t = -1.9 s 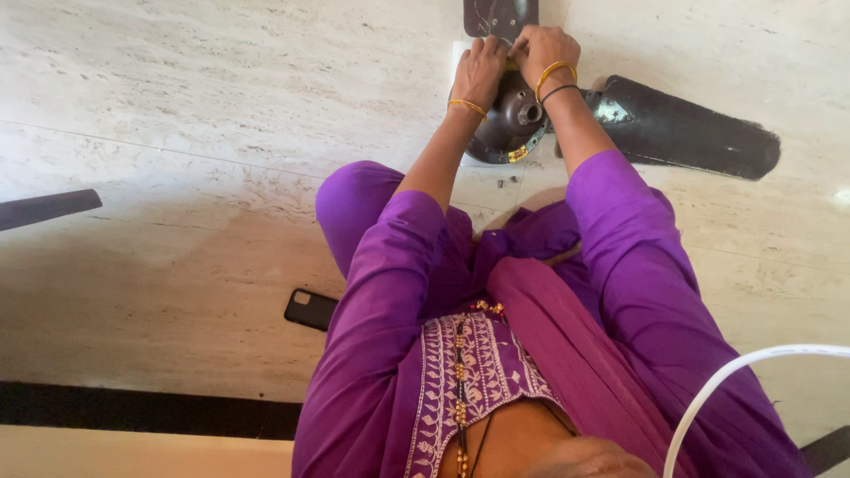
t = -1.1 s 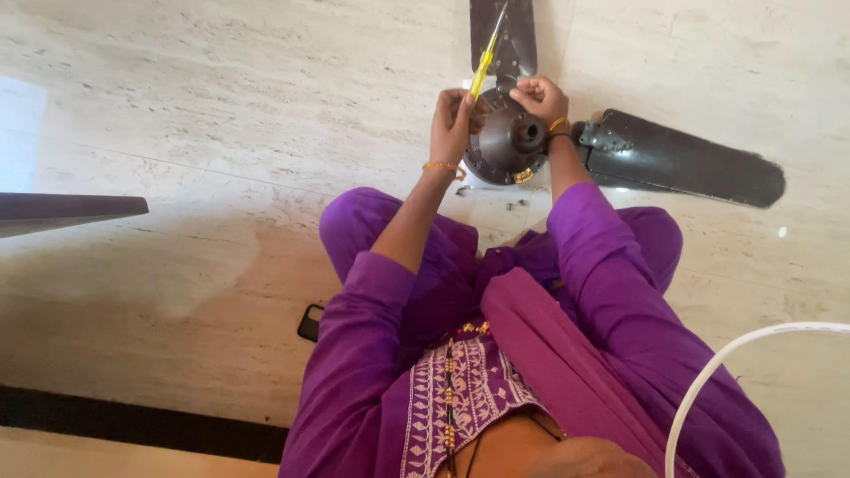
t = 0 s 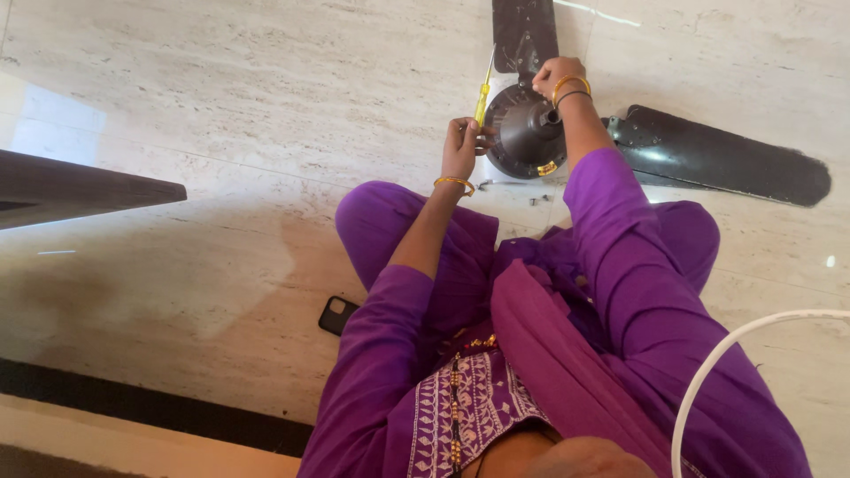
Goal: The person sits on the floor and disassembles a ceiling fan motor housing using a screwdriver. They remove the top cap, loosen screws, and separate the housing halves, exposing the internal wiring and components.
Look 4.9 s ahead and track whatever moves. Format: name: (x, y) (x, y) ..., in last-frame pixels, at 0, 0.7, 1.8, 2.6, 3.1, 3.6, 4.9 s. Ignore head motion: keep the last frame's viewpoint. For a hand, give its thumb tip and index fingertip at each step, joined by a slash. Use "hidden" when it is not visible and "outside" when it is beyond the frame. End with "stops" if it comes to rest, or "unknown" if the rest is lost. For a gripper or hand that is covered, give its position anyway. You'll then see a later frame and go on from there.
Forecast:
yellow screwdriver: (485, 93) (501, 74) (530, 54) (517, 57) (505, 42) stops
left hand: (478, 100)/(481, 105) (493, 89)/(490, 91) (521, 67)/(515, 67) (510, 67)/(505, 67) (498, 53)/(494, 56) stops
right hand: (518, 78)/(518, 77) (536, 63)/(531, 57) (534, 47)/(525, 36) (519, 47)/(508, 38) (509, 42)/(515, 38) (517, 51)/(510, 48) (513, 49)/(504, 48)

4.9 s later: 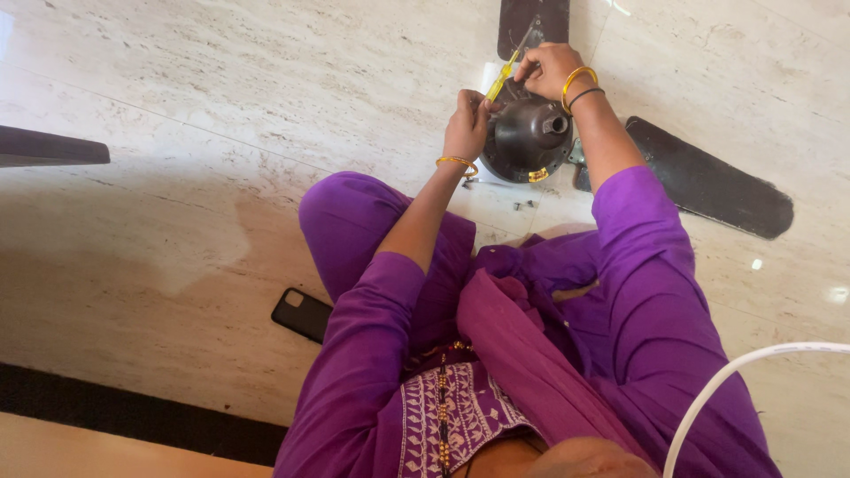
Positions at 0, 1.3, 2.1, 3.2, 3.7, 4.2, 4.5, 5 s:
yellow screwdriver: (503, 74) (498, 74) (497, 77) (489, 77) (490, 69) (525, 37) (530, 24) (520, 29)
dark fan blade: (534, 21) (534, 21) (534, 21) (534, 21) (534, 21) (534, 21) (551, 9) (544, 12)
small metal screw: hidden hidden hidden hidden (574, 57) (584, 31) hidden hidden
left hand: (492, 87)/(485, 87) (488, 83)/(482, 85) (488, 85)/(481, 84) (482, 82)/(474, 82) (482, 72)/(473, 71) (515, 48)/(507, 48) (517, 35)/(511, 35) (509, 39)/(503, 38)
right hand: (517, 78)/(505, 74) (508, 81)/(501, 64) (510, 81)/(501, 70) (500, 78)/(493, 77) (557, 24)/(565, 18) outside outside outside

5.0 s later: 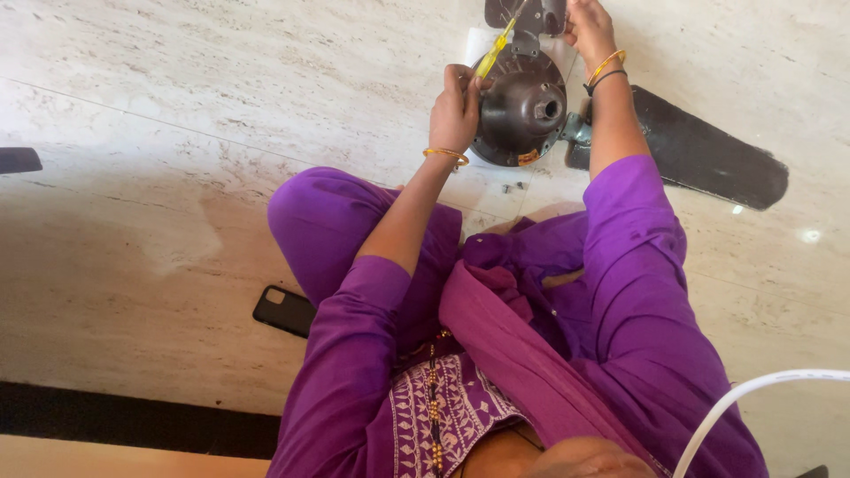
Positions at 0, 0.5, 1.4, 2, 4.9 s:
yellow screwdriver: (495, 49) (486, 48) (546, 199) (580, 308) hidden
dark fan blade: (526, 13) (600, 27) (765, 250) (743, 214) (743, 214)
left hand: (482, 62)/(474, 59) (473, 69)/(465, 66) (612, 241)/(601, 232) (646, 395)/(646, 372) unknown
right hand: outside (671, 9)/(643, 10) (779, 263)/(761, 260) (743, 380)/(692, 373) (682, 306)/(669, 271)

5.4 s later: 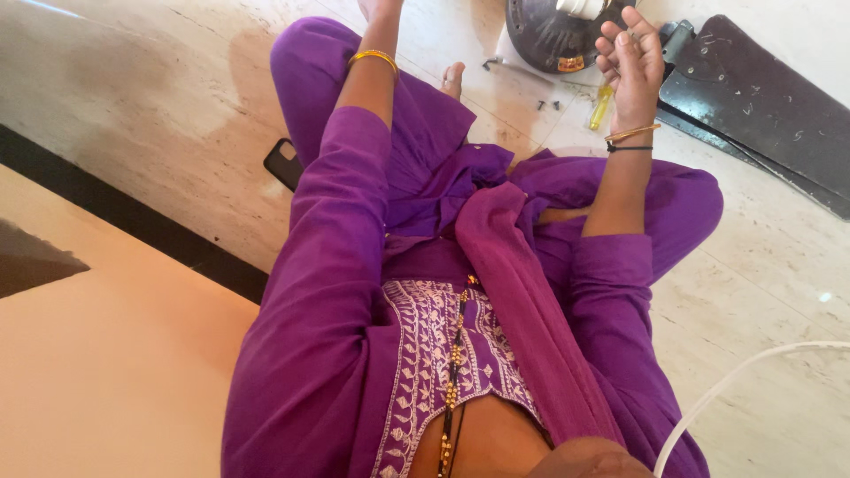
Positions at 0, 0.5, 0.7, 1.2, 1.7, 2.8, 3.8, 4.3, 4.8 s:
round fan motor housing: (564, 23) outside outside outside outside outside outside outside outside
right hand: (623, 15)/outside outside outside outside (510, 35)/outside outside outside outside outside

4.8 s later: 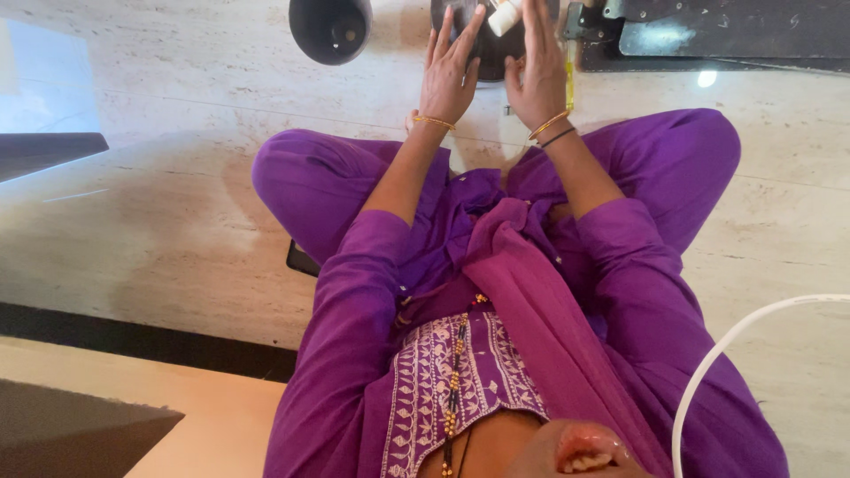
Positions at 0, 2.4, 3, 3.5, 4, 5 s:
black cone-shaped fan cap: (329, 27) (377, 51) (328, 92) (315, 89) (315, 82) (230, 90)
right hand: (508, 57)/outside (386, 105)/(360, 94) (362, 112)/(330, 114) (351, 114)/(338, 109) (370, 120)/(344, 106) outside

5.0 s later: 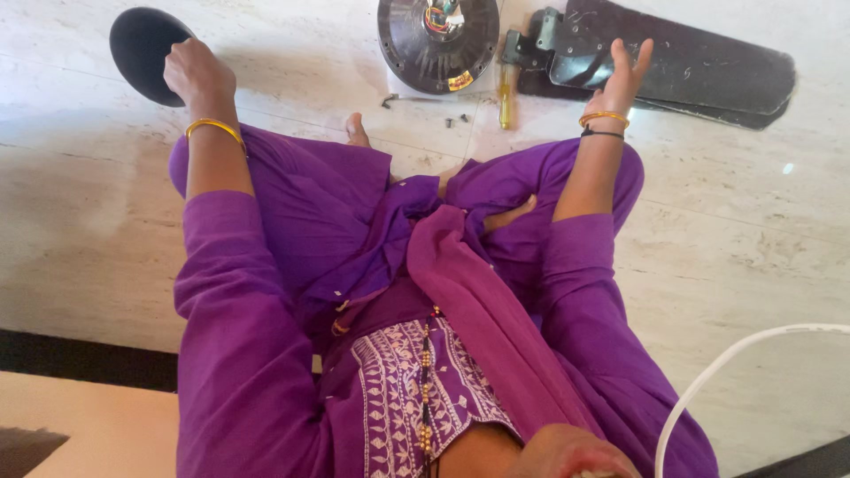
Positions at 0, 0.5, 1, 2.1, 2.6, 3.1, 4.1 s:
dark fan blade: (671, 58) (671, 58) (613, 114) hidden hidden hidden outside
black cone-shaped fan cap: (151, 56) (156, 70) outside stops
round fan motor housing: (438, 33) (438, 33) (438, 33) outside outside (414, 1) (414, 1)
left hand: (212, 67)/(204, 61) (228, 55)/(155, 36) (319, 90)/(270, 18) outside outside (405, 20)/outside outside
right hand: (621, 23)/(664, 22) (612, 57)/(649, 74) (612, 104)/(648, 110) unknown

